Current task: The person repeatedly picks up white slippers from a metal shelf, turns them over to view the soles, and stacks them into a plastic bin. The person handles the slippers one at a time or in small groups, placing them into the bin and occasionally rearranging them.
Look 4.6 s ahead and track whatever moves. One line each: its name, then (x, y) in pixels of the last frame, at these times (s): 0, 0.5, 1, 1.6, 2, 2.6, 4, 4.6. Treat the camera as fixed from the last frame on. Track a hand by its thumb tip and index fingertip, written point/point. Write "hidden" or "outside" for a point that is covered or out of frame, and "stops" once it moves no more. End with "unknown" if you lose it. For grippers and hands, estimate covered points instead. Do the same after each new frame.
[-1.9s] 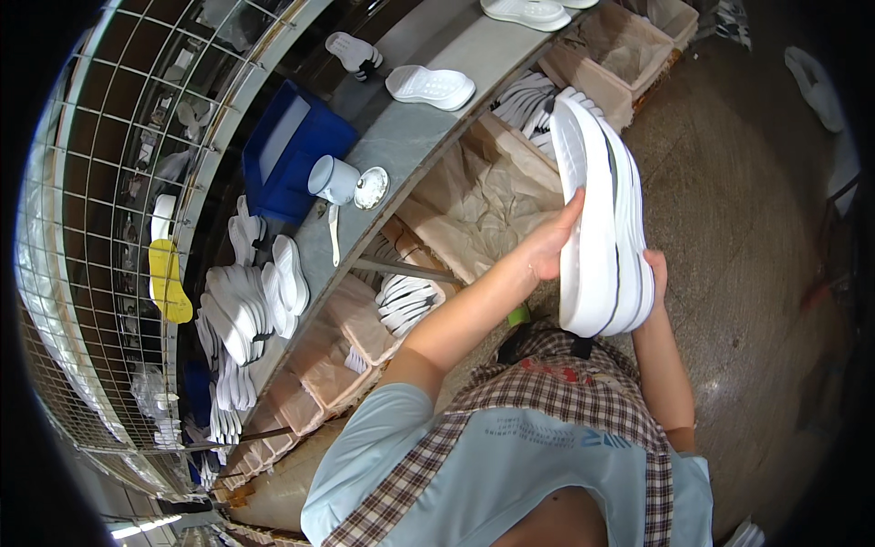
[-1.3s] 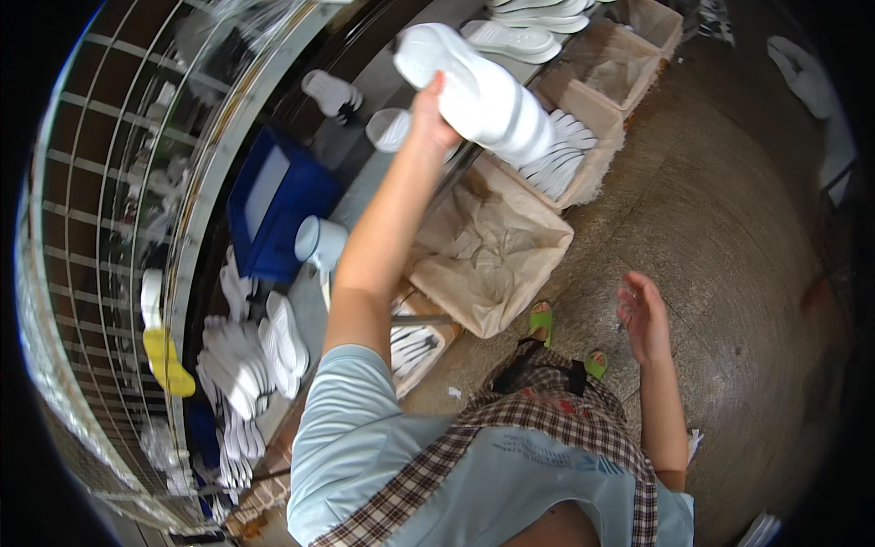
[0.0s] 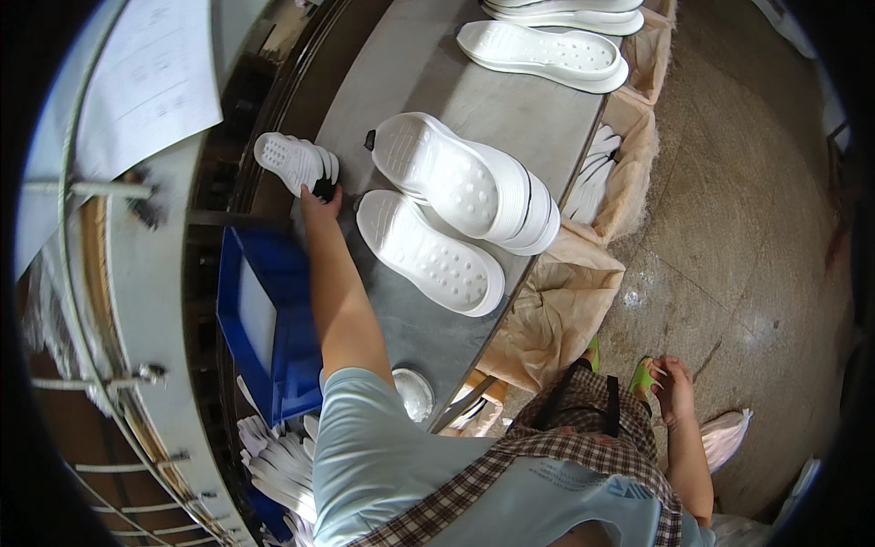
stack of three white soles with black tread: (297, 164) (281, 194) (636, 512) outside (568, 537) outside outside outside
left hand: (301, 182)/(314, 183) (302, 229)/(309, 211) (553, 528)/(548, 483) (553, 473)/(579, 459) (551, 465)/(571, 454) (562, 495)/(563, 456) (561, 519)/(579, 493) (548, 519)/(548, 477)
right hand: (670, 359)/(666, 360) (646, 365)/(642, 358) (664, 500)/(656, 413) (628, 494)/(587, 477) (616, 467)/(577, 476) (592, 543)/(621, 472) (633, 502)/(612, 491) (623, 545)/(615, 503)

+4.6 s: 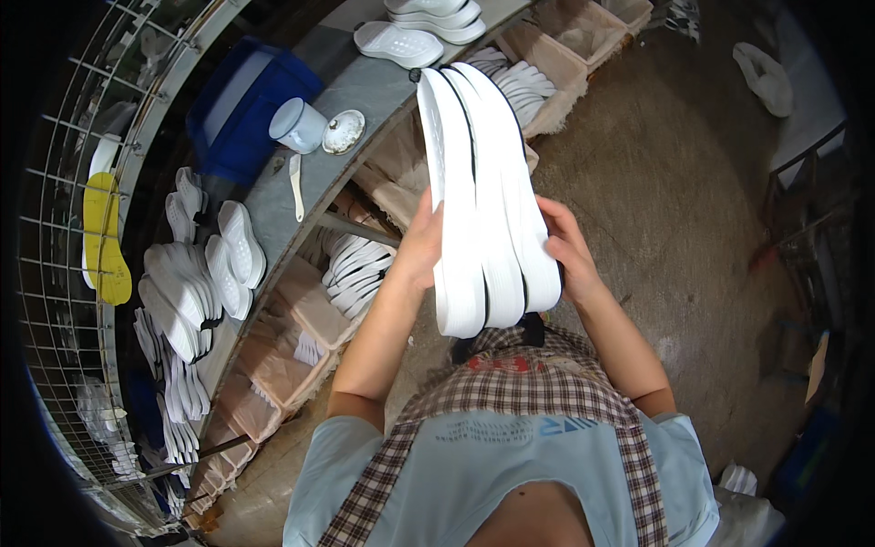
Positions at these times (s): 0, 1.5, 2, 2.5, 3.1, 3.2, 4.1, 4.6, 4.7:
stack of three white soles with black tread: (485, 200) (473, 207) (535, 191) (462, 202) (401, 213) (406, 211) (381, 24) (408, 30) (403, 39)
left hand: (455, 195)/(455, 177) (442, 199)/(468, 189) (403, 183)/(452, 165) (439, 205)/(484, 196) (400, 191)/(450, 167) (412, 191)/(462, 170) (351, 13)/(370, 11) (376, 25)/(371, 30) (391, 64)/(374, 50)
right hand: (551, 236)/(527, 194) (544, 240)/(520, 193) (589, 224)/(535, 199) (509, 229)/(509, 172) (612, 204)/(556, 177) (601, 210)/(544, 176) (605, 287)/(594, 285) (610, 273)/(599, 275) (598, 262)/(588, 263)

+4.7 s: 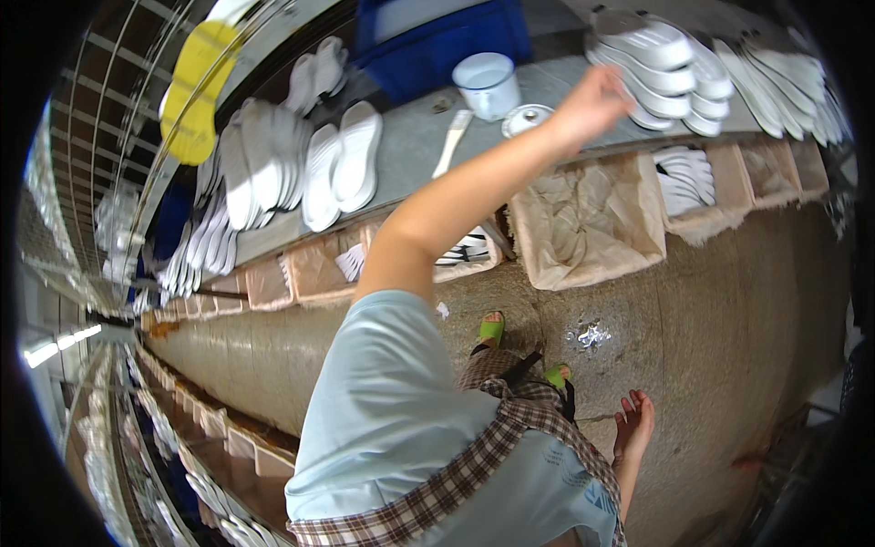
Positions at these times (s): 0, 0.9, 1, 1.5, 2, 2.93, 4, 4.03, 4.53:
stack of five white soles with black tread: (238, 178) (238, 178) (238, 178) (243, 183) (222, 319) (241, 355) (275, 356) (275, 356) (244, 374)
left hand: (630, 107)/(617, 74) (262, 197)/(284, 204) (258, 202)/(282, 211) (250, 211)/(259, 208) (249, 347)/(261, 333) (275, 304)/(302, 307) (300, 317)/(327, 321) (300, 317)/(327, 321) (276, 331)/(304, 331)
right hand: (649, 400)/(640, 391) (497, 319)/(496, 314) (491, 326)/(490, 321) (463, 384)/(466, 378) (316, 325)/(329, 315) (279, 380)/(338, 352) unknown

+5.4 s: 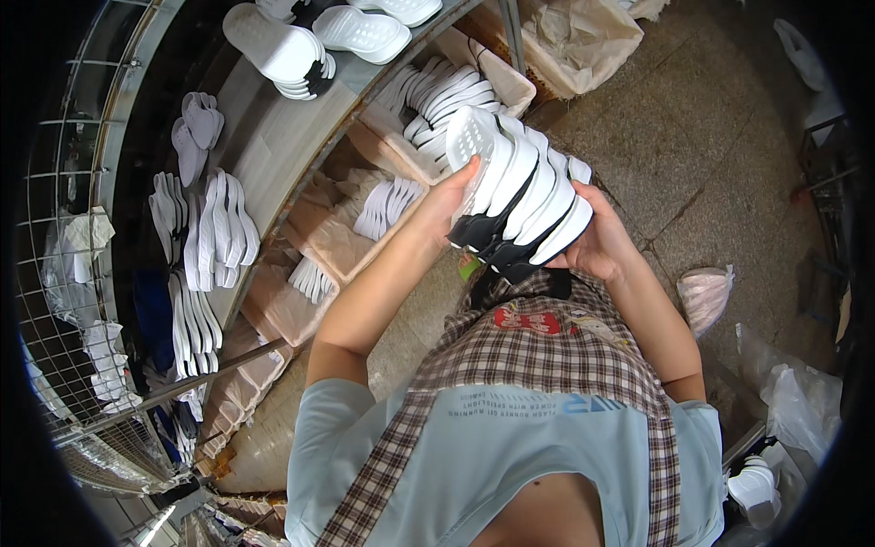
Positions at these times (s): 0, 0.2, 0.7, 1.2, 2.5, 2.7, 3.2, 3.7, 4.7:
stack of five white soles with black tread: (517, 194) (520, 193) (523, 185) (494, 146) (522, 143) (529, 152) (517, 165) (519, 164) (450, 186)
left hand: (477, 155)/(508, 165) (478, 156)/(509, 165) (472, 151)/(507, 160) (436, 145)/(467, 137) (433, 132)/(468, 118) (443, 137)/(479, 125) (460, 179)/(493, 166) (451, 176)/(476, 152) (486, 186)/(513, 159)
right hand: (577, 180)/(542, 191) (582, 182)/(542, 196) (585, 181)/(556, 184) (578, 187)/(582, 138) (566, 207)/(572, 142) (565, 194)/(577, 134) (604, 163)/(593, 123) (602, 203)/(589, 145) (635, 141)/(565, 107)

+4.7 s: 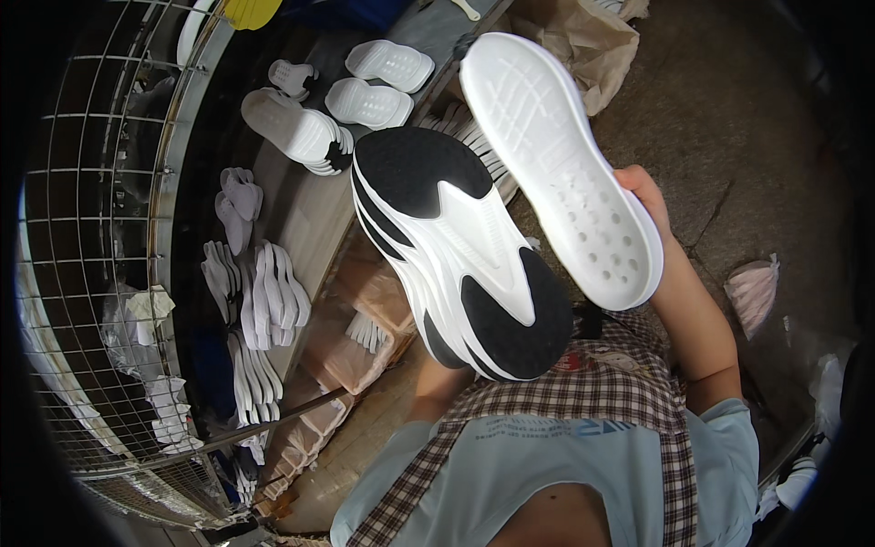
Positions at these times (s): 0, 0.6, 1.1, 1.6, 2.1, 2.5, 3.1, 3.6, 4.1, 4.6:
stack of five white soles with black tread: (458, 253) (457, 241) (478, 231) (451, 221) (537, 212) (586, 199) (569, 208) (585, 231) (490, 152) (432, 132)
left hand: (494, 245)/(520, 212) (450, 227)/(501, 190) (431, 218)/(493, 189) (429, 215)/(504, 183) (469, 198)/(491, 179) (466, 185)/(510, 167) (535, 187)/(529, 166) (545, 207)/(538, 200) (465, 180)/(483, 178) (413, 127)/(400, 117)
right hand: (615, 181)/(549, 158) (607, 207)/(582, 204) (619, 224)/(581, 198) (622, 222)/(586, 205) (601, 216)/(567, 189) (620, 221)/(581, 204) (619, 214)/(585, 191) (615, 210)/(595, 211) (507, 187)/(528, 161) (434, 164)/(435, 151)

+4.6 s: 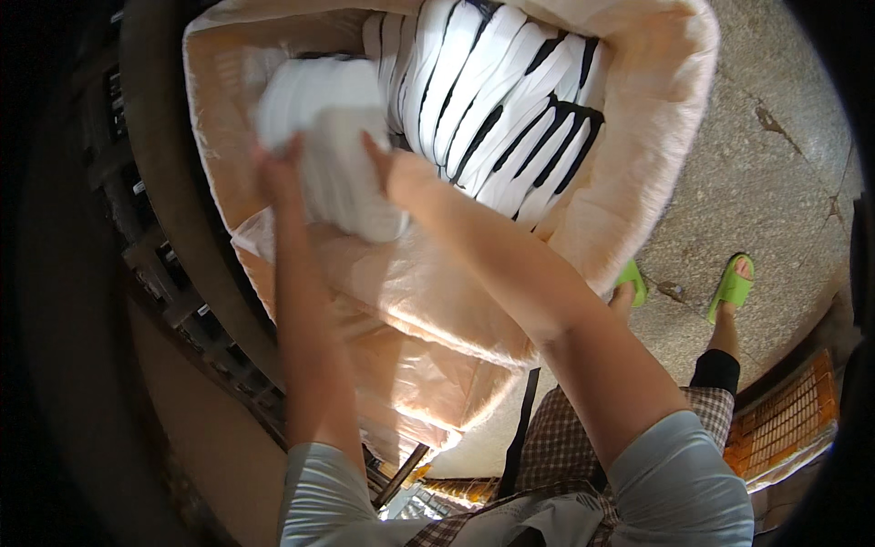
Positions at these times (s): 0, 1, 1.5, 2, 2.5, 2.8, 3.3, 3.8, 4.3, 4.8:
stack of five white soles with black tread: (332, 148) (312, 159) hidden hidden hidden hidden hidden hidden hidden hidden
stack of five white soles with black tread: (131, 473) (131, 473) (131, 473) outside hidden hidden hidden hidden hidden hidden
left hand: (307, 139)/(279, 131) (536, 360)/(474, 297) (183, 493)/(207, 442) outside/(332, 540) outside unknown
right hand: (392, 182)/(381, 152) (637, 455)/(635, 442) (740, 519)/(744, 502) outside unknown

